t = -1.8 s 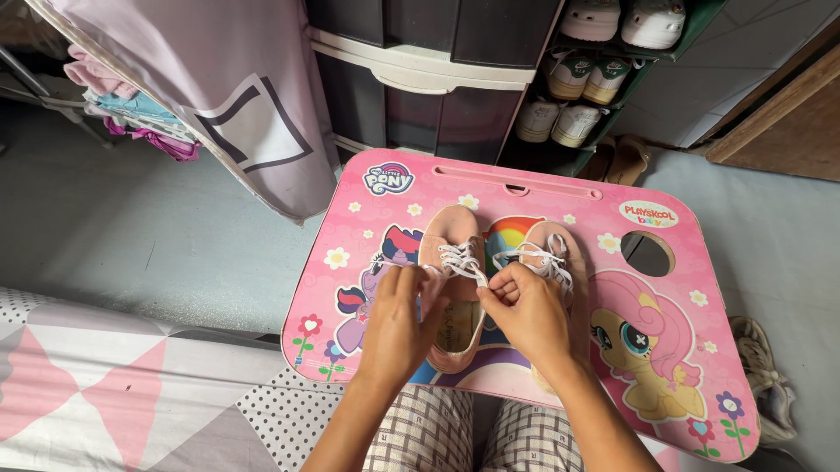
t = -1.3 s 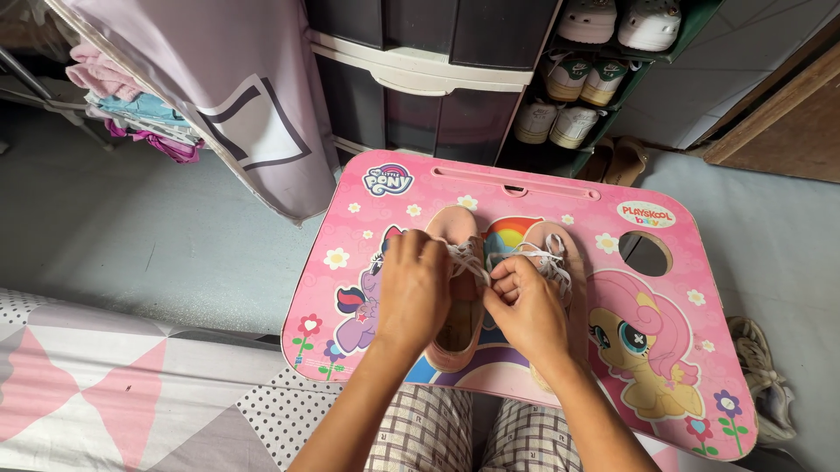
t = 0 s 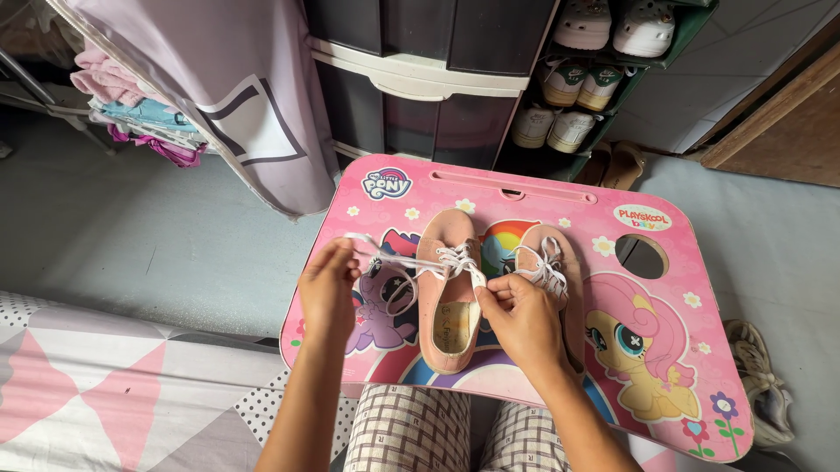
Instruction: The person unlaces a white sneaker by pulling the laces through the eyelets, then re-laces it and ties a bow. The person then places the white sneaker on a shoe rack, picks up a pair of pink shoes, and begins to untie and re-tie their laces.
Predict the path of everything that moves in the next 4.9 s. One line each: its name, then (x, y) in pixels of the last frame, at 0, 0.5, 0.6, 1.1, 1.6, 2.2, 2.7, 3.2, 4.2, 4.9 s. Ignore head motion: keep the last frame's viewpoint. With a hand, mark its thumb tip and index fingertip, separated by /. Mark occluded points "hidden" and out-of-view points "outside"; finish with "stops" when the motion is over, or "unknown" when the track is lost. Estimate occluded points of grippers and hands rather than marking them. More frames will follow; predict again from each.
white shoelace: (427, 264) (435, 264) (439, 263) (440, 260) (445, 260) (446, 259) (446, 261) (447, 259) (450, 262) (458, 257)
left hand: (350, 242)/(354, 241) (434, 297)/(418, 294) (444, 301)/(429, 297) (435, 298)/(429, 299) (434, 299)/(429, 299) (433, 298)/(429, 298) (435, 301)/(430, 296) (436, 303)/(431, 298) (435, 303)/(428, 301) (460, 288)/(461, 264)
right hand: (478, 290)/(485, 291) (463, 290)/(471, 271) (454, 288)/(459, 269) (463, 267)/(468, 261) (478, 268)/(475, 249) (492, 258)/(498, 255) (471, 273)/(478, 252) (446, 289)/(450, 281) (490, 279)/(514, 257) (484, 285)/(485, 286)

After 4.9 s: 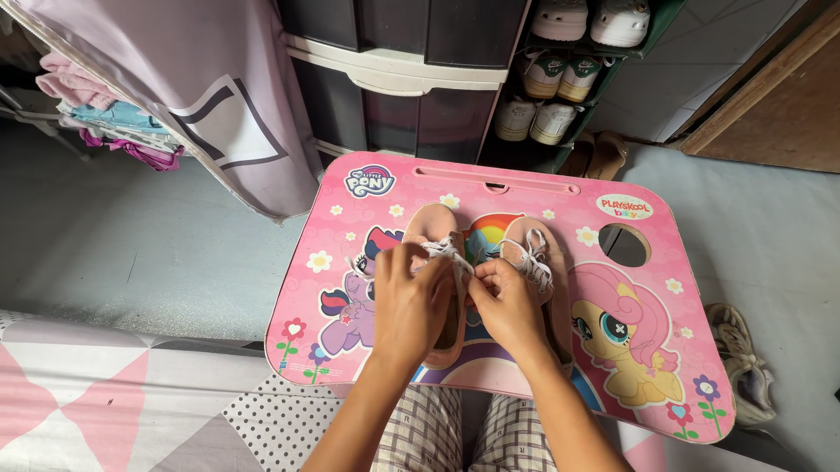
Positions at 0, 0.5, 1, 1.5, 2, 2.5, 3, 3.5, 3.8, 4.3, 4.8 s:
white shoelace: (441, 252) (430, 250) (441, 252) (426, 251) (406, 252) (439, 249) (416, 250) (413, 259) (414, 259) (416, 254) (420, 254)
left hand: (444, 283)/(445, 259) (409, 249)/(406, 246) (448, 266)/(449, 240) (399, 244)/(398, 238) (329, 238)/(334, 238) (447, 269)/(447, 252) (372, 235)/(372, 234) (403, 271)/(385, 262) (418, 284)/(415, 284) (410, 284)/(407, 284) (408, 284)/(405, 283)
right hand: (469, 278)/(471, 280) (468, 279)/(473, 281) (470, 278)/(471, 280) (468, 278)/(472, 280) (467, 277)/(472, 277) (471, 277)/(472, 278) (467, 277)/(474, 277) (462, 274)/(471, 261) (443, 267)/(443, 258) (445, 248)/(449, 244) (447, 252)/(447, 244)

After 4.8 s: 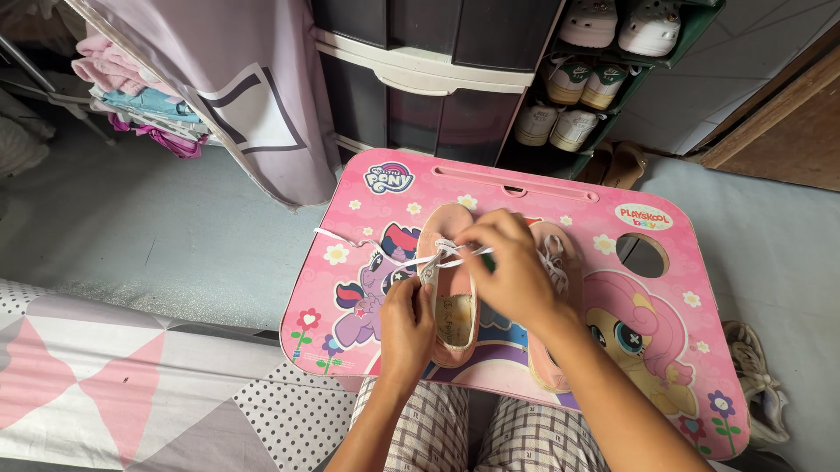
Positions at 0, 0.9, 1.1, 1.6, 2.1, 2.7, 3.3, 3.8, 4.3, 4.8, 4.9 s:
white shoelace: (440, 254) (445, 250) (433, 254) (446, 246) (448, 248) (464, 244) (472, 249) (432, 247) (472, 253) (429, 247) (424, 247)
left hand: (426, 284)/(423, 282) (423, 284)/(422, 284) (423, 283)/(423, 283) (425, 284)/(422, 284) (437, 281)/(434, 262) (450, 250)/(446, 241) (464, 254)/(465, 237) (388, 222)/(385, 223) (463, 259)/(462, 249) (370, 222)/(367, 224) (350, 216)/(349, 220)
right hand: (467, 254)/(467, 246) (508, 217)/(518, 208) (445, 266)/(450, 251) (508, 222)/(514, 219) (461, 282)/(478, 267) (485, 274)/(490, 280) stops

